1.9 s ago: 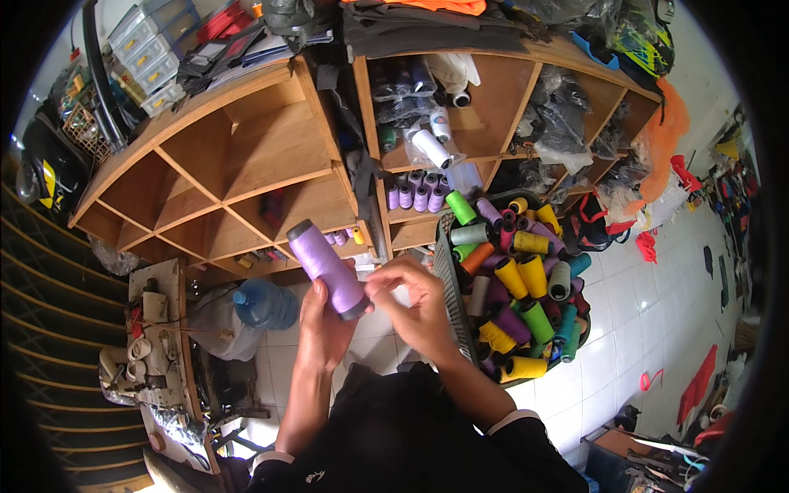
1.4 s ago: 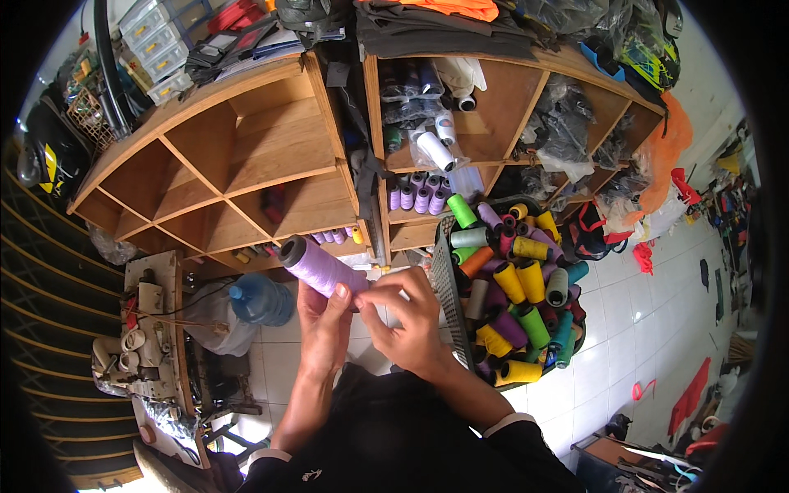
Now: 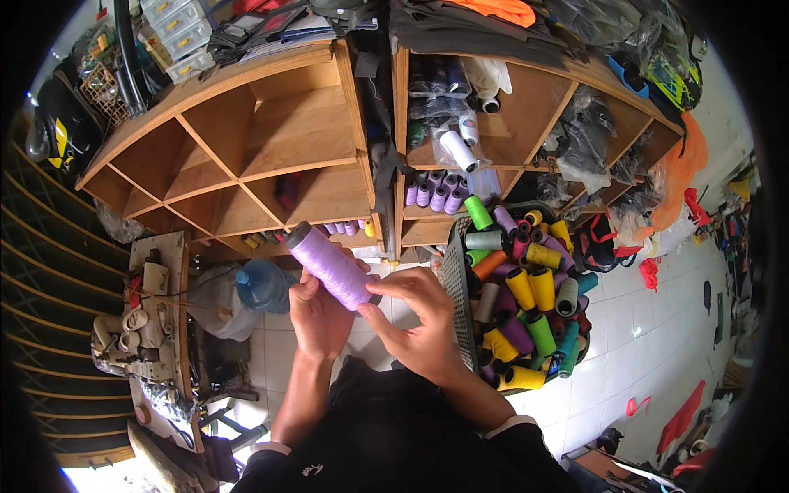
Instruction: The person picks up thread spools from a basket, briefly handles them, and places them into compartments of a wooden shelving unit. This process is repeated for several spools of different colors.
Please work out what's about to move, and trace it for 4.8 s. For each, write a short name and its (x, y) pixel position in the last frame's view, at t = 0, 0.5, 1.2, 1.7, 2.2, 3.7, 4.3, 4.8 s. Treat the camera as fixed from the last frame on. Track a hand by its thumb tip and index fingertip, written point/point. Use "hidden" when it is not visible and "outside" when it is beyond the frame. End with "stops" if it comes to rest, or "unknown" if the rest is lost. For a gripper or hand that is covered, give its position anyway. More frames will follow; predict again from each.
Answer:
slim lavender thread spool: (330, 267) (294, 269) (302, 273) (303, 231) (299, 215) hidden hidden hidden
left hand: (309, 278)/(338, 245) (284, 274)/(290, 249) (299, 282)/(293, 271) (302, 246)/(298, 235) (301, 229)/(293, 218) (326, 169)/(323, 164) (313, 255)/(310, 255) (271, 379)/(269, 373)
right hand: (368, 305)/(374, 286) (364, 274)/(370, 258) (304, 286)/(309, 268) (303, 239)/(307, 226) (304, 223)/(305, 213) (329, 176)/(333, 175) (336, 232)/(339, 235) (417, 400)/(418, 400)

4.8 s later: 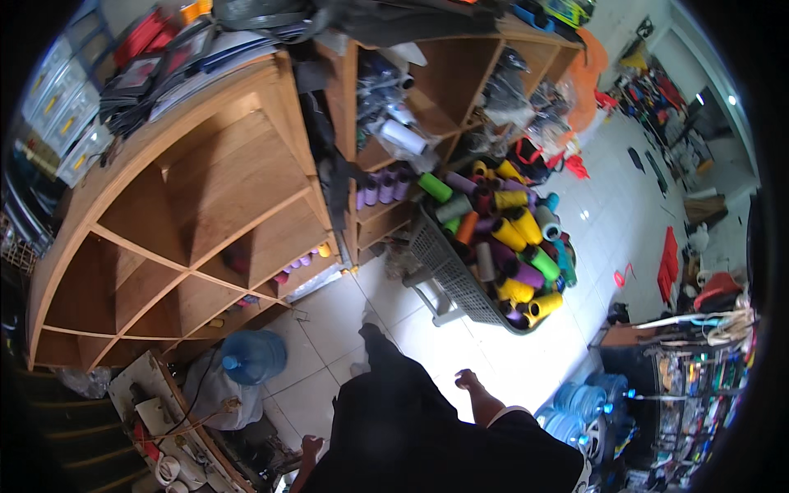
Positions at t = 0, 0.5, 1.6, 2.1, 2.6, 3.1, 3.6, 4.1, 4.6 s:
medium lavender thread spool: (461, 182) (461, 182) (457, 181) (489, 221) (483, 260) (494, 278) (483, 267) (446, 271) (476, 268)
left hand: (317, 437)/(311, 433) (359, 405)/(360, 397) (372, 392)/(372, 395) (474, 264)/(437, 227) (493, 287)/(449, 244) (479, 290)/(474, 266) (501, 299)/(470, 256) (481, 300)/(446, 259) (494, 296)/(464, 256)
right hand: (452, 374)/(452, 373) (430, 309)/(428, 305) (465, 188)/(469, 176) (517, 238)/(521, 207) (519, 273)/(509, 227) (526, 267)/(526, 230) (516, 256)/(509, 241) (510, 196)/(508, 195) (509, 246)/(505, 233)

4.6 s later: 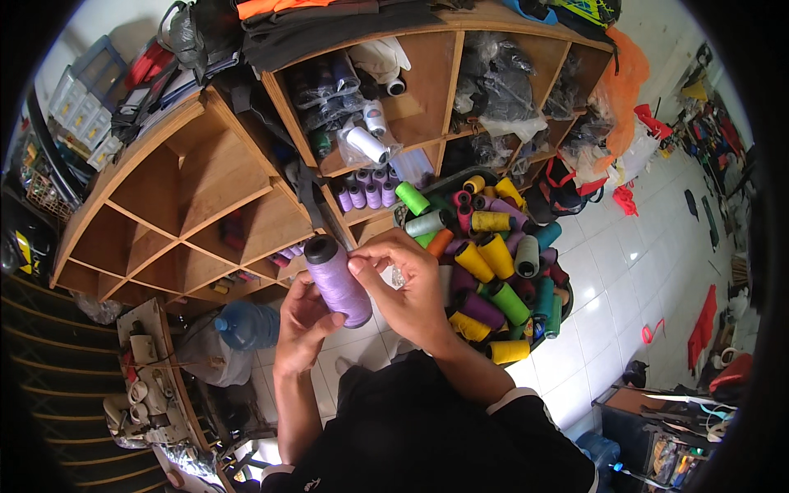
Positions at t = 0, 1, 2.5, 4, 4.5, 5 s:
medium lavender thread spool: (338, 282) (333, 272) (335, 271) (310, 276) (311, 277) (317, 279)
left hand: (346, 317)/(328, 268) (347, 308)/(324, 263) (349, 305)/(329, 264) (338, 305)/(300, 255) (358, 318)/(294, 272) (355, 325)/(298, 273)
right hand: (356, 266)/(356, 251) (365, 293)/(369, 270) (378, 295)/(385, 295) (365, 300)/(359, 281) (351, 299)/(346, 288) (394, 268)/(394, 259)

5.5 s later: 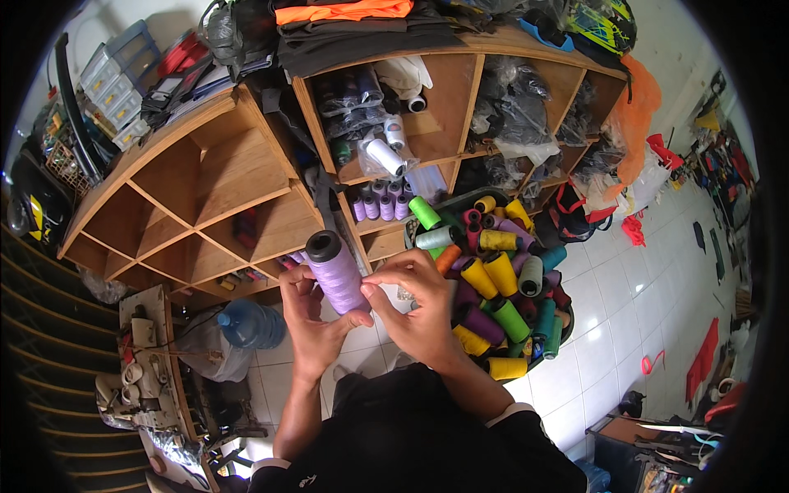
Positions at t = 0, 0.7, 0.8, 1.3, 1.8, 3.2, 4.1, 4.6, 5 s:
medium lavender thread spool: (337, 274) (348, 273) (348, 274) (339, 271) (348, 274) (334, 272) (313, 299) (275, 282) (281, 250)
left hand: (374, 317)/(318, 272) (381, 313)/(326, 272) (379, 314)/(327, 272) (370, 311)/(319, 270) (381, 314)/(329, 273) (362, 308)/(316, 272) (323, 314)/(303, 293) (277, 294)/(269, 280) (282, 257)/(275, 248)
right hand: (368, 288)/(371, 278) (375, 289)/(381, 276) (379, 287)/(383, 279) (399, 266)/(400, 250) (376, 282)/(381, 276) (402, 266)/(405, 268) (321, 318)/(320, 290) (281, 297)/(282, 278) (285, 258)/(287, 245)

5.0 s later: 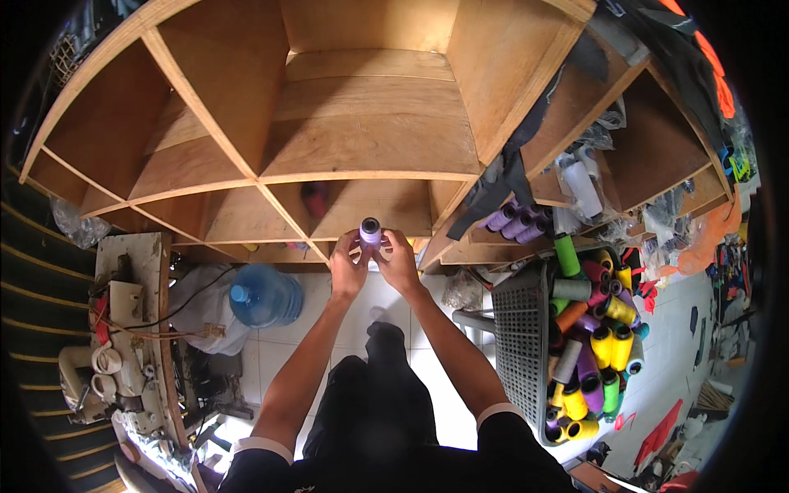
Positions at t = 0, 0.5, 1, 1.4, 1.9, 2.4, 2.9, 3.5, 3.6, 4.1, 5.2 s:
medium lavender thread spool: (370, 238) (363, 179) hidden hidden hidden hidden hidden hidden hidden hidden hidden
left hand: (370, 249)/(362, 231) (364, 184)/(354, 174) (361, 169)/(361, 162) (367, 178)/(365, 168) (363, 184)/(360, 177) (316, 393)/(314, 388) (327, 407)/(328, 411) (380, 398)/(375, 401) (378, 404)/(376, 407) (372, 410)/(370, 412) (375, 410)/(370, 412)
right hand: (372, 250)/(380, 232) (368, 186)/(373, 174) (365, 155)/(371, 144) (370, 172)/(374, 158) (374, 181)/(379, 169) (429, 391)/(439, 382) (444, 400)/(446, 403) (554, 303)/(557, 297) (585, 280)/(589, 274) (587, 251)/(586, 246) (596, 285)/(596, 271)

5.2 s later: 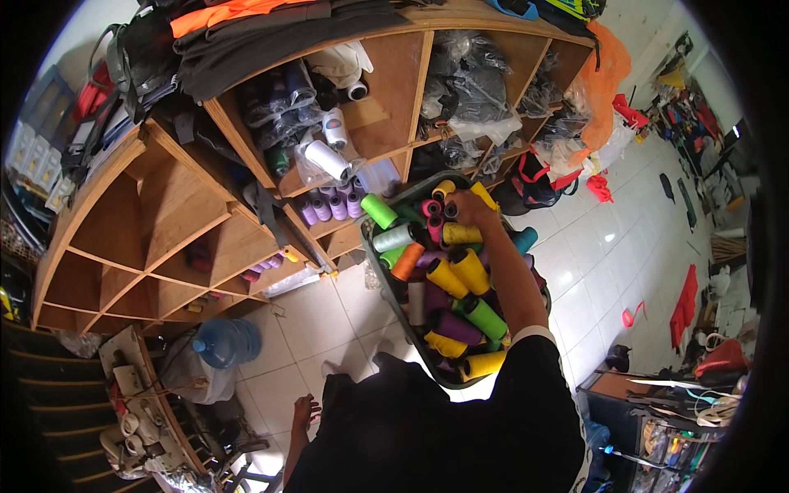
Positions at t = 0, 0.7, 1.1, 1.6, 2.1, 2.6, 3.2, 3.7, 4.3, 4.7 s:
thick lavender thread spool: (452, 211) (442, 193) (341, 293) (295, 303) (296, 302) (293, 294) (298, 297) (293, 311) (271, 304) (266, 299)
left hand: (311, 396)/(314, 400) (301, 369)/(304, 370) (327, 321)/(333, 290) (323, 335)/(288, 304) (296, 330)/(294, 296) (297, 319)/(289, 294) (282, 325)/(305, 289) (258, 328)/(311, 303) (250, 329)/(289, 282) (263, 332)/(267, 292)
right hand: (454, 216)/(447, 204) (458, 186)/(463, 176) (354, 276)/(353, 239) (325, 324)/(328, 305) (350, 309)/(355, 304) (322, 313)/(330, 309) (324, 314)/(331, 320) (314, 325)/(331, 313) (315, 343)/(305, 312) (327, 325)/(323, 301)

